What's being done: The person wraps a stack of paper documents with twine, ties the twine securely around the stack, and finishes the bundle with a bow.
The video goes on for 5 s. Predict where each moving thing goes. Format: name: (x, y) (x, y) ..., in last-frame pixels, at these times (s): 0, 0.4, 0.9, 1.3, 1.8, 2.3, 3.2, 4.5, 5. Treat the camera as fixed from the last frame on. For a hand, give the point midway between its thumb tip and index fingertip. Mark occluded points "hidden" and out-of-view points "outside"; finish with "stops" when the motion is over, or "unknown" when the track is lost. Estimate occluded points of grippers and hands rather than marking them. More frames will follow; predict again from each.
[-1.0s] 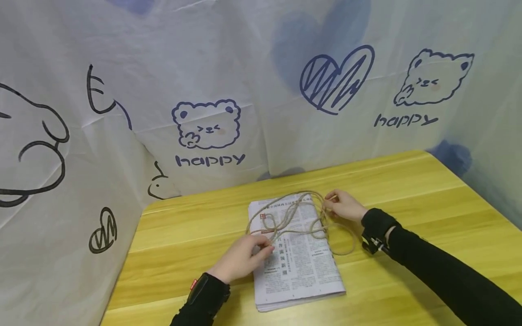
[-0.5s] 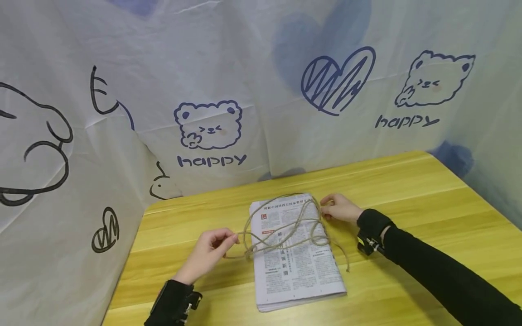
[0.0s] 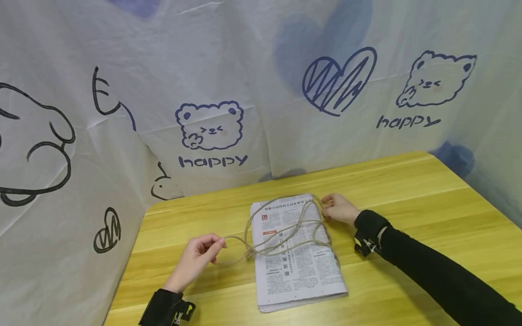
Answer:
left hand: (224, 239) (201, 227) (152, 225) (141, 232) (154, 230) (245, 223) (233, 228) (152, 231) (193, 225)
right hand: (316, 203) (331, 186) (391, 166) (411, 177) (394, 180) (337, 203) (321, 222) (396, 173) (368, 187)

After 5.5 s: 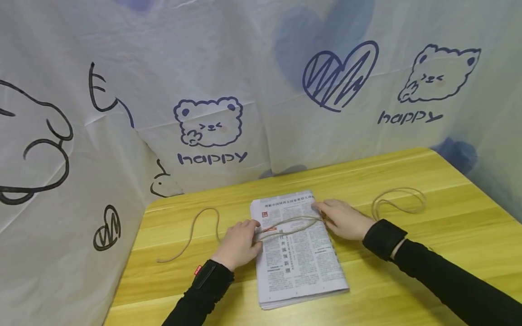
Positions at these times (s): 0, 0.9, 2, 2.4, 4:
left hand: (260, 231) (221, 243) (194, 213) (193, 238) unknown
right hand: (313, 210) (324, 216) (332, 216) (346, 225) (338, 195)

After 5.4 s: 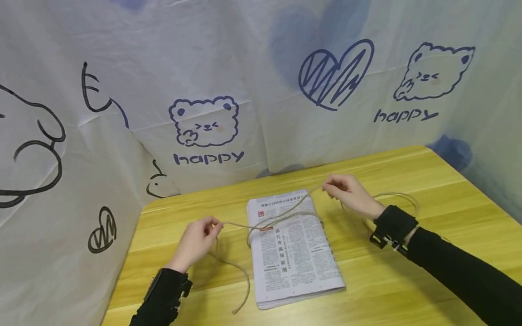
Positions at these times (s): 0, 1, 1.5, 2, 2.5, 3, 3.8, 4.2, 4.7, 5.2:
length of tan twine: (281, 218) (281, 231) (281, 231) (282, 236) (283, 237) (283, 242) (286, 232) (287, 231) (289, 231) (303, 230)
left hand: (224, 223) (256, 186) (257, 211) (266, 180) (245, 218) (253, 234) (252, 244) (245, 248) (229, 230) (179, 215)
right hand: (319, 188) (308, 273) (317, 290) (307, 313) (322, 245) (319, 261) (310, 212) (316, 207) (344, 227) (379, 214)

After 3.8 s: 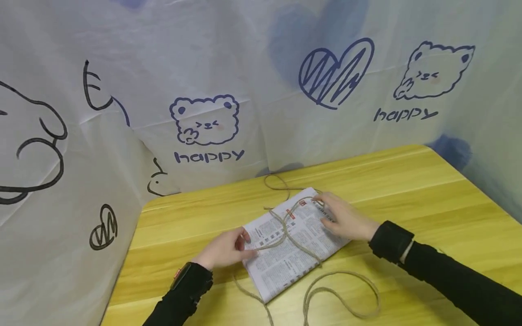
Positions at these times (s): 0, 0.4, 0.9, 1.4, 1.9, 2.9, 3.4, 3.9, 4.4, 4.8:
length of tan twine: (285, 230) (286, 229) (289, 229) (303, 228) (286, 227) (289, 230) (290, 232) (293, 231) (291, 235) (292, 237)
left hand: (252, 242) (246, 246) (230, 228) (180, 213) (148, 192) (244, 228) (254, 238) (249, 239) (242, 243) (242, 243)
right hand: (309, 210) (316, 206) (344, 225) (378, 213) (400, 184) (315, 211) (303, 215) (317, 227) (333, 228) (336, 231)

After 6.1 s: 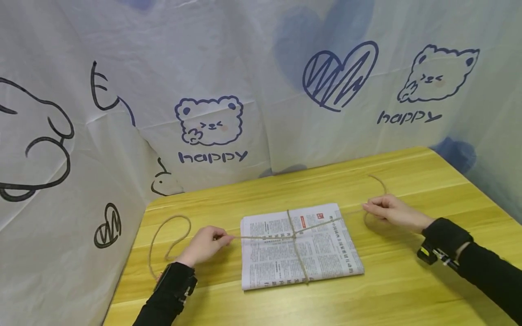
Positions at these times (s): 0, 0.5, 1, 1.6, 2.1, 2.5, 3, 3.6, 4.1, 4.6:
stack of folded newspapers: (300, 246) (298, 245) (299, 245) (299, 245) (299, 245) (299, 245) (297, 248) (296, 251) (298, 251) (288, 205)
length of tan twine: (294, 236) (294, 237) (293, 236) (293, 235) (292, 236) (293, 235) (293, 241) (291, 243) (294, 245) (289, 208)
left hand: (231, 238) (230, 246) (224, 240) (233, 238) (255, 227) (258, 223) (256, 224) (253, 223) (252, 230) (242, 206)
right hand: (364, 211) (363, 227) (379, 206) (366, 215) (320, 212) (316, 212) (320, 220) (321, 223) (323, 221) (329, 196)

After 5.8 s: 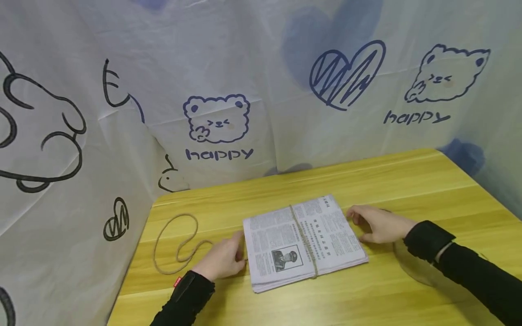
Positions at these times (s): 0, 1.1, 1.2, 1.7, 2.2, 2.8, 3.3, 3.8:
length of tan twine: (305, 241) (304, 250) (302, 251) (304, 250) stops
left hand: (244, 245) (238, 244) (238, 244) (237, 244) (203, 239) (180, 249) (174, 250) (208, 195)
right hand: (345, 225) (350, 234) (350, 234) (352, 229) (381, 215) (399, 224) (401, 223) (399, 210)

